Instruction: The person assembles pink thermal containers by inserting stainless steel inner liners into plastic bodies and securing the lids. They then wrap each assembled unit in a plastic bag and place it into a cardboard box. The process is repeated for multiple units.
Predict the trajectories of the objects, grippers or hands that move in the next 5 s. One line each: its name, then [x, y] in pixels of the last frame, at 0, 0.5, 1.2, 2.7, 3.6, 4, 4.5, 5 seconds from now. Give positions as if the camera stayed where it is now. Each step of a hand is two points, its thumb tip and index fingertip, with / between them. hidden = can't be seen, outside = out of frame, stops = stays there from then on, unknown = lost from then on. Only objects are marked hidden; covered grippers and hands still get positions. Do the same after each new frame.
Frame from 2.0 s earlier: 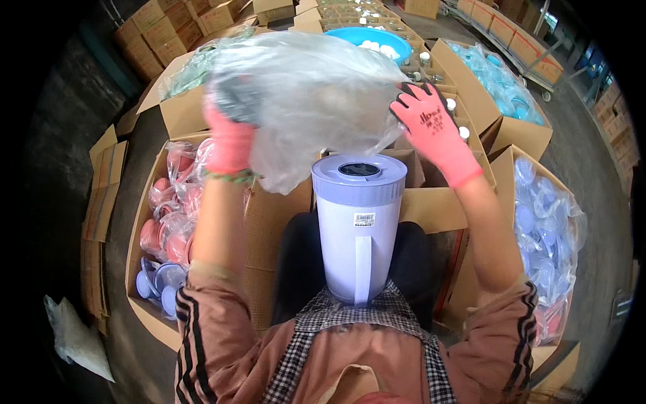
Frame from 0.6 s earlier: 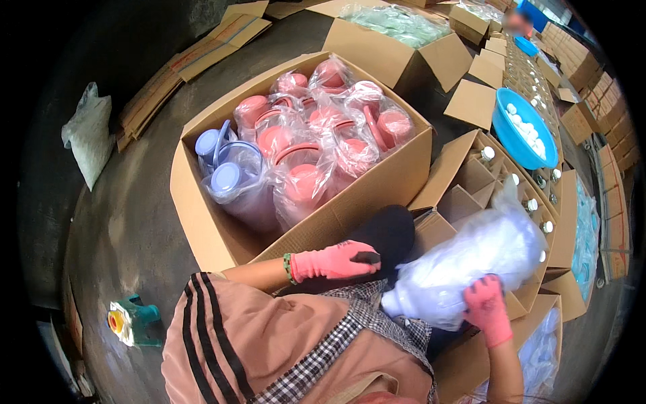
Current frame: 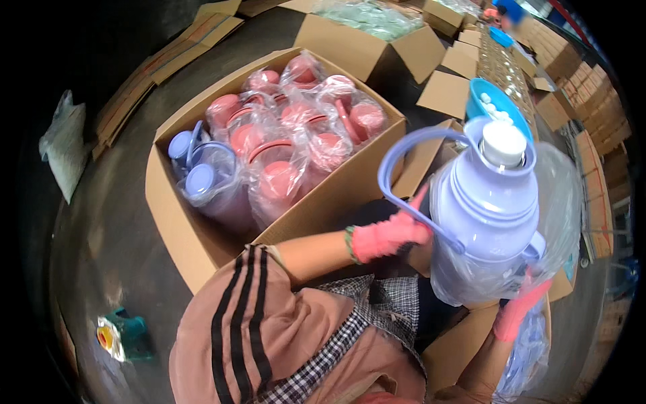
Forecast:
purple thermos: [485, 217] [160, 153] [231, 231] [249, 228] stops
clear plastic bag: [520, 237] [201, 151] [241, 212] stops
purple cup cap: hidden hidden hidden [395, 227] [224, 217] [226, 220] [246, 231] [246, 231]
pink thermos body: [279, 187] [279, 187] [279, 187] [279, 187] [279, 187] [279, 187] [279, 171] [286, 141]
clear plastic bag: [278, 180] [278, 180] [278, 180] [278, 180] [278, 180] [278, 180] [285, 174] [302, 162]
left hand: [425, 233]/[428, 185] [32, 206]/[52, 144] [211, 239]/[216, 242] [336, 265]/[341, 200] [249, 237]/[236, 206] [241, 229]/[226, 202] [278, 150]/[273, 146] [280, 121]/[288, 98]
right hand: [527, 262]/[541, 254] [233, 128]/[237, 98] [420, 217]/[420, 218] [424, 243]/[428, 215] [367, 258]/[369, 237] [384, 270]/[384, 258] [388, 274]/[386, 264] [415, 255]/[418, 240]

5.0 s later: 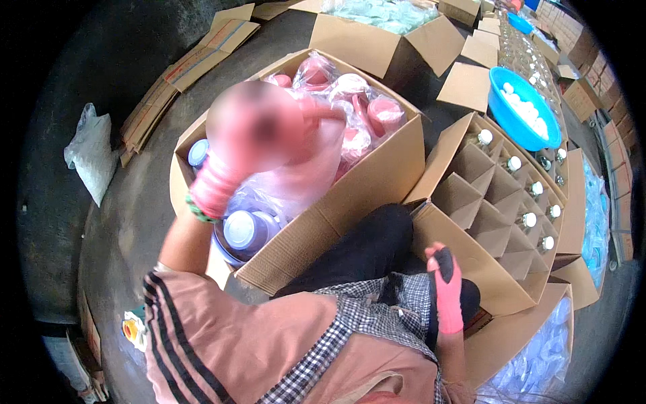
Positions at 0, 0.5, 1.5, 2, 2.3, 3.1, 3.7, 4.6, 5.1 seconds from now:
pink thermos body: [288, 146] [421, 271] [436, 261] [445, 249] [430, 237] [452, 226] [426, 268] [425, 275] [428, 265]
clear plastic bag: [303, 167] [447, 131] [320, 157] stops
pink base lid with black center: hidden hidden [393, 173] [438, 156] [441, 138] [500, 175] [474, 246] [480, 242] [503, 180]
left hand: [279, 128]/[281, 105] [493, 276]/[566, 226] [280, 109]/[276, 78] [472, 228]/[485, 209] [447, 185]/[445, 172] [424, 272]/[432, 275] [393, 306]/[400, 307] [472, 247]/[488, 229] [488, 181]/[489, 163]
right hand: [429, 260]/[434, 244] [502, 256]/[527, 238] [503, 352]/[510, 341] [499, 329]/[491, 317] [492, 316]/[479, 295] [435, 310]/[418, 306] [498, 278]/[497, 266] [508, 261]/[495, 250] [545, 231]/[538, 217]

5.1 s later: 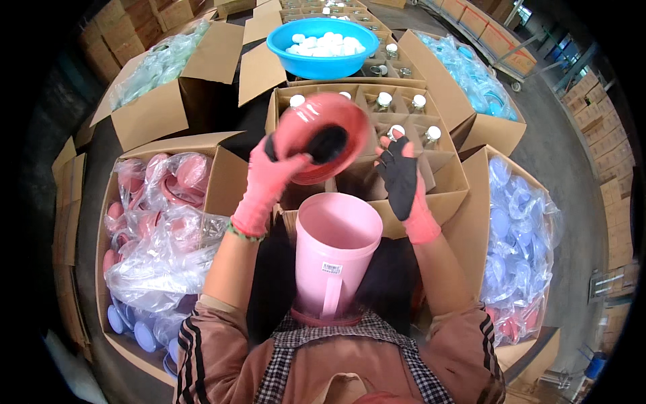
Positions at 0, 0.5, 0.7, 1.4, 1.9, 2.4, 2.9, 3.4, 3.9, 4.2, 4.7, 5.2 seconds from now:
pink base lid with black center: [322, 139] [311, 148] [309, 144] [266, 150] [190, 193] [251, 200] [241, 212] [274, 177] [338, 157] [344, 175] [358, 228] [290, 299]
shiny silver inner liner: [395, 136] [398, 140] [396, 143] [433, 100] [271, 108] [345, 176] [329, 216] [339, 231] stops
left hand: [305, 158]/[296, 138] [292, 160]/[296, 151] [282, 155]/[293, 147] [246, 163]/[260, 145] [216, 151]/[234, 142] [263, 184]/[282, 185] [272, 191]/[293, 176] [241, 166]/[251, 152] [295, 189]/[295, 154] [330, 250]/[316, 201] [329, 299]/[331, 287] [316, 335]/[317, 278]
right hand: [410, 141]/[394, 132] [390, 134]/[405, 123] [388, 142]/[401, 124] [496, 91]/[502, 90] [357, 202]/[371, 155] [388, 169]/[394, 137] [353, 237]/[347, 201] [342, 173]/[335, 185] [336, 202]/[383, 132] [345, 184]/[359, 151] [359, 206]/[319, 203] [317, 320]/[313, 298]

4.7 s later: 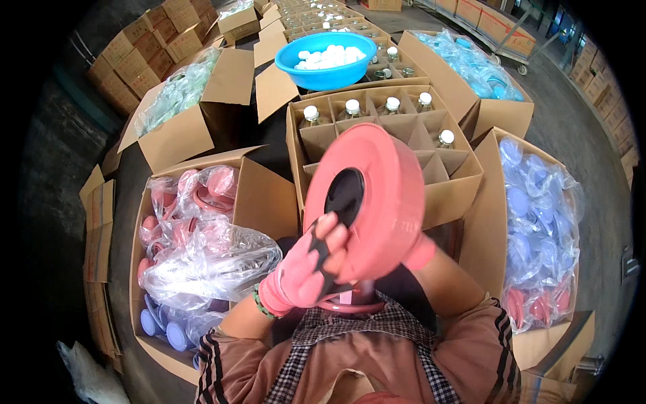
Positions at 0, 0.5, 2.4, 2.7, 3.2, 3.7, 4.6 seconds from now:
pink base lid with black center: [363, 202] [307, 266] [352, 198] [351, 205] [347, 199] [351, 206] [353, 204]
left hand: [343, 269]/[341, 250] [332, 303]/[331, 248] [322, 180]/[334, 158] [314, 189]/[324, 186] [311, 173]/[320, 173] [307, 190]/[318, 187] [315, 192]/[324, 188]
right hand: [364, 184]/[331, 188] [332, 287]/[325, 260] [384, 180]/[366, 176] [386, 182]/[367, 175] [379, 184]/[375, 175] [387, 195]/[381, 180] [390, 170]/[372, 173]

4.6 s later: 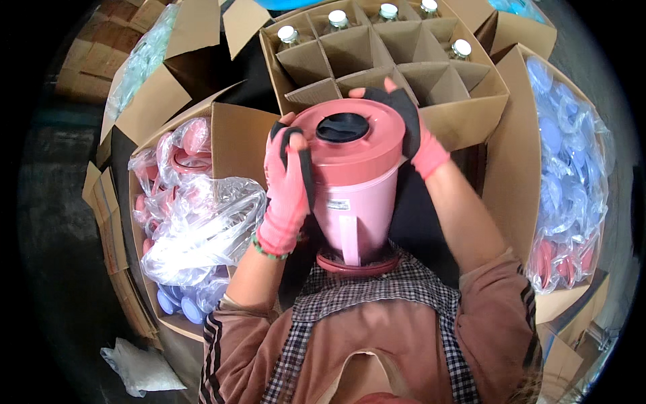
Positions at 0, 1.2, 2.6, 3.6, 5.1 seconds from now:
pink thermos body: [353, 212] [333, 210] [341, 226] [347, 214] [364, 204]
pink base lid with black center: [345, 136] [333, 141] [352, 171] [350, 164] [359, 157]
left hand: [289, 132]/[303, 121] [282, 120]/[300, 114] [307, 121]/[346, 116] [318, 116]/[358, 113] [318, 126]/[335, 118]
right hand: [391, 87]/[367, 92] [392, 105]/[372, 102] [399, 157]/[382, 145] [375, 157]/[368, 156] [356, 140]/[377, 138]

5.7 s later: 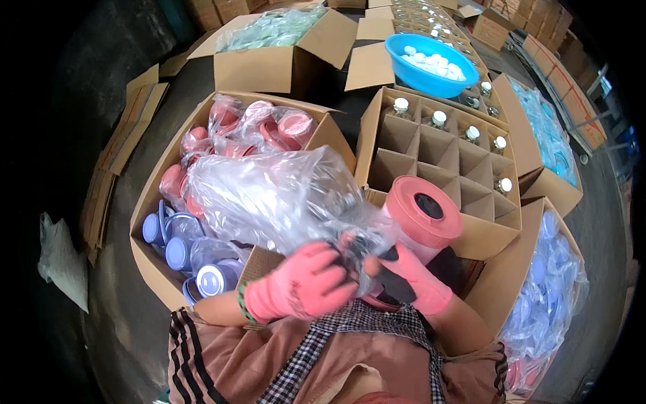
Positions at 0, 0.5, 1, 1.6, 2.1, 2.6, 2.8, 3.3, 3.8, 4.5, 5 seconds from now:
pink thermos body: [406, 247] [406, 247] [406, 247] [396, 245] [354, 205] [324, 208] [217, 240] [150, 273] [158, 229] [171, 221] [171, 204]
clear plastic bag: [283, 202] [341, 137] [373, 186] [383, 188] [391, 146] [363, 149] [277, 174] [234, 208] [231, 222] [214, 225] [233, 220]
pink base lid with black center: [425, 210] [425, 210] [425, 210] [419, 205] [364, 107] [296, 105] [166, 182] hidden hidden hidden hidden
left hand: [337, 287]/[339, 272] [325, 115]/[333, 113] [357, 225]/[361, 215] [395, 289]/[389, 271] [345, 227]/[351, 218] [332, 241]/[342, 236] [260, 254]/[272, 260] [172, 294]/[185, 267] [146, 246]/[153, 248] [123, 243]/[128, 244] [137, 221]/[147, 231]
right hand: [367, 255]/[357, 239] [450, 206]/[447, 201] [447, 269]/[444, 261] [429, 266]/[433, 252] [417, 294]/[433, 265] [412, 267]/[432, 240] [380, 224]/[373, 199] [215, 195]/[230, 180] [235, 156]/[246, 154] [236, 275]/[227, 224] [227, 230]/[245, 176]

